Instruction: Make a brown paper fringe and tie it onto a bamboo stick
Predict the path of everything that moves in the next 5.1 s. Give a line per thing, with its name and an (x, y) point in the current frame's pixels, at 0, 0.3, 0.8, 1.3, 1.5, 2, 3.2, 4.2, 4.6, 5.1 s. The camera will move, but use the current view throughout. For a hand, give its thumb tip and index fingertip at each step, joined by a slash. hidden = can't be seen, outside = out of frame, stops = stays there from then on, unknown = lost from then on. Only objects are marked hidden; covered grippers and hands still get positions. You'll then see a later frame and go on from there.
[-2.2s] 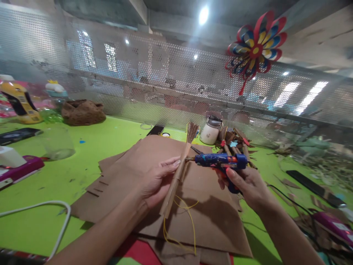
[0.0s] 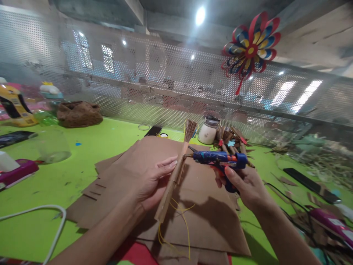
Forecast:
brown paper fringe roll with yellow string: (175, 174) (175, 173) (175, 173) (174, 171) (173, 171) (175, 170) (173, 167) (173, 166) stops
blue hot glue gun: (222, 161) (221, 161) (223, 160) (219, 166) (218, 167) (220, 165) (215, 171) (215, 168) (213, 173) (213, 172)
left hand: (179, 168)/(183, 158) (178, 167)/(183, 158) (179, 168)/(184, 159) (176, 166)/(180, 156) (176, 166)/(180, 156) (177, 166)/(181, 157) (176, 164)/(181, 155) (175, 163)/(179, 156) stops
right hand: (225, 171)/(224, 184) (224, 171)/(223, 185) (225, 170)/(222, 182) (222, 175)/(222, 191) (223, 177)/(223, 192) (222, 174)/(217, 184) (219, 180)/(220, 193) (217, 178)/(216, 188) (216, 183)/(218, 195) (216, 181)/(216, 192)

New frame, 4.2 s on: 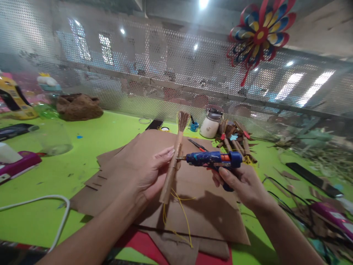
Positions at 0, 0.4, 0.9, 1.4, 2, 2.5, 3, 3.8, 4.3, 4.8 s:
brown paper fringe roll with yellow string: (174, 159) (173, 158) (172, 158) (173, 158) (173, 158) (172, 158) (172, 157) (176, 159) (176, 150) (175, 148)
blue hot glue gun: (217, 161) (215, 166) (215, 165) (215, 166) (215, 166) (214, 167) (218, 166) (207, 157) (210, 160) (210, 160)
right hand: (219, 171)/(218, 181) (218, 176)/(219, 188) (218, 175)/(217, 185) (219, 174)/(219, 185) (218, 175)/(217, 184) (218, 175)/(218, 185) (223, 177)/(222, 187) (211, 163)/(209, 154) (178, 173)/(179, 173) (181, 173)/(180, 171)

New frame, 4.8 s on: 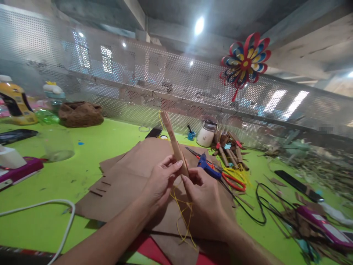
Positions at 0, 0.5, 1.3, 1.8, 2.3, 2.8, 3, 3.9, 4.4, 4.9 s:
brown paper fringe roll with yellow string: (178, 155) (181, 159) (181, 158) (181, 157) (178, 156) (176, 157) (175, 157) (201, 151) (201, 153) (193, 154)
left hand: (183, 163)/(182, 158) (180, 161)/(185, 160) (185, 163)/(186, 154) (184, 163)/(182, 146) (184, 161)/(191, 160) (181, 159)/(188, 157) (181, 159)/(186, 158) (173, 157)/(172, 160) (185, 166)/(181, 171) (187, 171)/(183, 167)
right hand: (183, 177)/(182, 175) (185, 181)/(186, 183) (189, 185)/(185, 182) (191, 185)/(185, 181) (193, 184)/(186, 175) (192, 185)/(184, 172) (189, 184)/(182, 178) (203, 165)/(202, 162) (202, 164)/(202, 163) (198, 168)/(196, 166)

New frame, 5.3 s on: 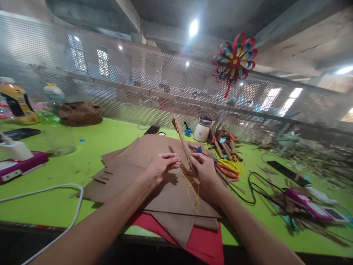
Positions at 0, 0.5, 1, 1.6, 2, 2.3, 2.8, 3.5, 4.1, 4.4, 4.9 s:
brown paper fringe roll with yellow string: (185, 146) (184, 145) (182, 146) (184, 145) (185, 145) (184, 145) (183, 146) (184, 149) (176, 148) (172, 148) (170, 147)
left hand: (180, 160)/(179, 157) (180, 155)/(179, 156) (176, 155)/(178, 155) (177, 156)/(179, 155) (176, 159)/(180, 153) (181, 157)/(180, 155) (175, 162)/(180, 149) outside/(143, 258) (156, 183)/(159, 188) (173, 147)/(172, 146) (176, 151)/(176, 148)
right hand: (190, 158)/(189, 158) (189, 158)/(189, 158) (188, 159)/(187, 159) (190, 158)/(189, 157) (191, 158)/(189, 157) (190, 158)/(189, 157) (189, 158)/(189, 159) (191, 162)/(191, 160) (187, 162)/(186, 161) (184, 163)/(182, 162) (179, 166)/(178, 167)

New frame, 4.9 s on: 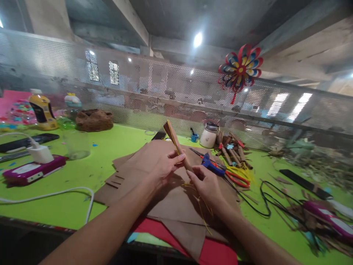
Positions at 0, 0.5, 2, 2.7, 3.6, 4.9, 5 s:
brown paper fringe roll with yellow string: (180, 152) (181, 153) (182, 167) (183, 158) (182, 159) (185, 166) (186, 166)
left hand: (187, 156)/(186, 153) (189, 162)/(186, 161) (184, 159)/(186, 156) (188, 161)/(188, 161) (185, 164)/(188, 156) (187, 162)/(191, 164) (188, 163)/(191, 165)
right hand: (189, 172)/(188, 172) (188, 172)/(187, 175) (184, 177)/(188, 192) (183, 180)/(185, 187) (181, 182)/(181, 185) (185, 175)/(185, 186) (184, 177)/(184, 186)

